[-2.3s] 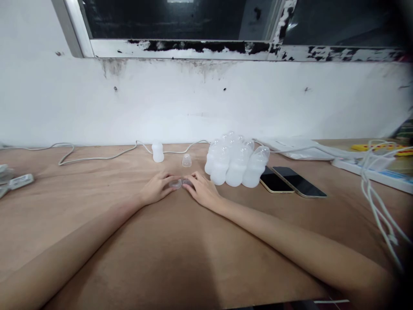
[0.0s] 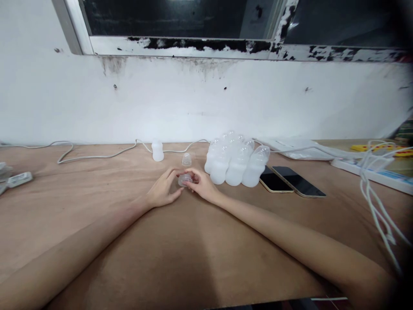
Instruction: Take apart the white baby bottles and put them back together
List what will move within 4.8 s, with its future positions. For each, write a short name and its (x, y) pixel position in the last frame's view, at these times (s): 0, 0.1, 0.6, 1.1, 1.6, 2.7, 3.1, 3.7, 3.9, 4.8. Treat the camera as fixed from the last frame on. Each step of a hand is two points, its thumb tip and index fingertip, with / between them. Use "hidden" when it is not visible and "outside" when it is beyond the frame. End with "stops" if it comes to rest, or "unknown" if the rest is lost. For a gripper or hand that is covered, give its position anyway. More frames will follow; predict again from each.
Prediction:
white baby bottle body: (157, 151) (157, 151) (157, 151) (157, 151) (157, 151) (157, 151) (157, 151) (157, 151) (158, 149) (169, 172)
translucent screw collar ring: (184, 181) (183, 181) (182, 183) (184, 184) (184, 182) (183, 179) (180, 181) (183, 183) (183, 184) (190, 172)
left hand: (183, 188)/(186, 175) (182, 185)/(183, 178) (181, 183)/(180, 181) (183, 185)/(181, 185) (180, 184)/(180, 182) (182, 182)/(181, 179) (178, 183)/(179, 180) (181, 186)/(182, 182) (168, 165)/(163, 158) (176, 181)/(172, 172)
right hand: (184, 182)/(182, 174) (184, 182)/(181, 176) (187, 182)/(180, 179) (188, 184)/(184, 182) (187, 182)/(182, 181) (187, 182)/(181, 175) (185, 184)/(178, 176) (185, 183)/(180, 181) (185, 183)/(178, 179) (190, 170)/(188, 168)

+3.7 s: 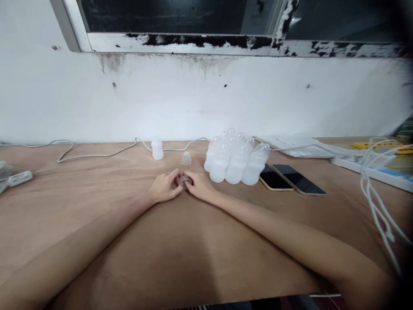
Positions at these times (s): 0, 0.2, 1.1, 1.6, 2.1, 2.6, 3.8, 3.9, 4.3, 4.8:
white baby bottle body: (157, 149) (158, 148) (169, 170) (169, 171) (177, 179) stops
translucent screw collar ring: (183, 182) (183, 182) (190, 170) (192, 170) (187, 165) (188, 170) (190, 173) stops
clear silicone nipple: (183, 180) (183, 180) (184, 173) (185, 169) (184, 160) (193, 168) (195, 170) stops
left hand: (181, 184)/(181, 180) (167, 164)/(162, 157) (175, 180)/(171, 171) (175, 181)/(172, 172) (176, 189)/(177, 175) (177, 187)/(175, 175) stops
right hand: (185, 181)/(180, 180) (184, 181)/(178, 178) (190, 168)/(187, 166) (195, 164)/(191, 163) (189, 164)/(188, 156) (188, 176)/(190, 165) (189, 172)/(188, 170) (188, 171)/(186, 169) (188, 174)/(184, 167) (186, 176)/(183, 170)

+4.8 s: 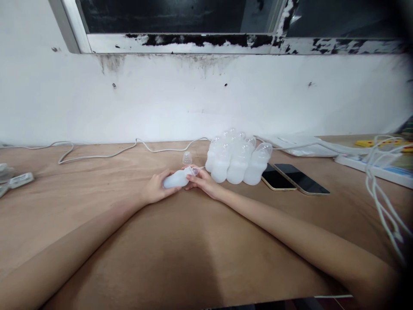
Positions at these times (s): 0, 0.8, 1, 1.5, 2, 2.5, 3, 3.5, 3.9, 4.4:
white baby bottle body: (175, 180) (176, 182) (176, 182) (164, 166) (179, 185) (171, 183) (176, 185) (161, 168) (165, 173) (174, 177)
clear dome bottle cap: (187, 158) (187, 158) (187, 158) (187, 158) (187, 158) (187, 158) (187, 158) (187, 157) (178, 173) (200, 171)
translucent screw collar ring: (189, 174) (191, 177) (191, 176) (172, 154) (193, 180) (187, 179) (191, 181) (164, 154) (172, 158) (187, 169)
clear silicone nipple: (194, 172) (196, 175) (196, 175) (175, 148) (198, 179) (194, 178) (197, 179) (166, 147) (175, 151) (192, 166)
left hand: (180, 187)/(178, 176) (180, 189)/(178, 176) (179, 190)/(177, 176) (170, 172)/(166, 165) (179, 192)/(178, 176) (175, 191)/(179, 184) (179, 193)/(177, 178) (166, 165)/(167, 168) (171, 171)/(172, 171) (178, 184)/(176, 173)
right hand: (187, 176)/(184, 170) (188, 178)/(188, 181) (188, 177)/(185, 174) (182, 197)/(173, 191) (185, 181)/(191, 179) (186, 187)/(184, 172) (186, 179)/(193, 182) (182, 169)/(181, 157) (178, 181)/(172, 177) (205, 165)/(204, 163)

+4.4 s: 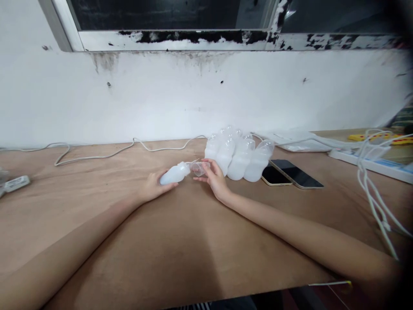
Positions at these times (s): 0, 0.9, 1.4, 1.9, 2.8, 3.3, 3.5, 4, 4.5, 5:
white baby bottle body: (172, 176) (165, 177) (165, 185) (165, 195) (170, 170) (200, 164) stops
clear dome bottle cap: (197, 169) (194, 171) (193, 179) (191, 193) (169, 151) (201, 147) (203, 146) stops
translucent screw collar ring: (185, 168) (178, 171) (182, 180) (184, 193) (170, 157) (201, 152) (203, 152) stops
clear silicone nipple: (190, 164) (185, 168) (190, 180) (192, 193) (169, 149) (201, 145) (203, 145) stops
left hand: (176, 182)/(174, 172) (171, 184)/(172, 171) (171, 191)/(172, 188) (172, 200)/(172, 198) (177, 174)/(175, 168) (205, 171)/(201, 165) (207, 170)/(203, 166) (210, 175)/(203, 162) (179, 201)/(182, 183) unknown
right hand: (203, 163)/(202, 161) (201, 164)/(198, 164) (184, 189)/(185, 173) (184, 205)/(183, 187) (206, 224)/(197, 226) (261, 170)/(268, 155) (251, 169)/(254, 154) (252, 168)/(261, 150) (195, 206)/(184, 190) unknown

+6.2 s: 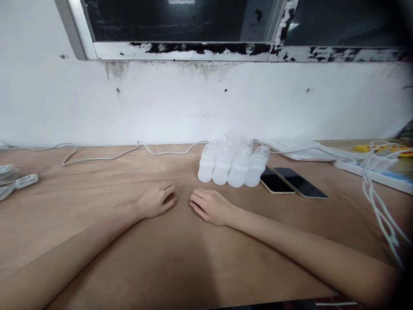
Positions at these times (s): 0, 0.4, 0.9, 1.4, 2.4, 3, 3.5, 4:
white baby bottle body: (206, 171) (206, 171) (166, 183) (166, 182) (144, 178) (174, 187) stops
clear dome bottle cap: (208, 152) (194, 162) (175, 177) (178, 176) hidden (201, 159) stops
translucent screw collar ring: (208, 158) hidden hidden hidden (146, 163) (181, 187) stops
clear silicone nipple: (209, 150) (194, 161) (175, 176) (177, 176) (147, 157) hidden hidden (186, 185)
left hand: (176, 200)/(173, 200) (178, 201)/(181, 189) (173, 186)/(172, 173) (178, 189)/(173, 179) (151, 164)/(151, 171) (179, 194)/(175, 182) (182, 196)/(176, 181) (180, 193)/(174, 180)
right hand: (193, 204)/(193, 205) (200, 162)/(196, 152) (166, 180)/(172, 175) (167, 182)/(170, 178) unknown

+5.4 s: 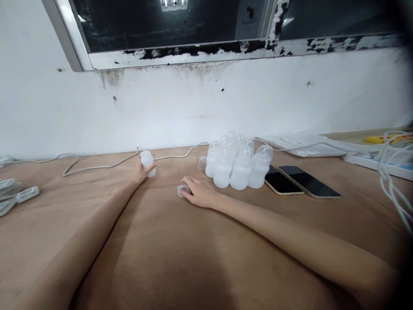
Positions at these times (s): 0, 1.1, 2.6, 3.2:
translucent screw collar ring: (183, 190) (181, 180) (170, 170) (170, 170)
clear silicone nipple: (184, 188) (192, 172) (179, 169) (179, 169)
left hand: (156, 163)/(147, 155) (184, 184)/(184, 175) (147, 164)/(131, 154) (147, 164)/(133, 154)
right hand: (181, 191)/(182, 185) (190, 171)/(193, 175) (188, 168)/(195, 156) (206, 145)/(209, 135)

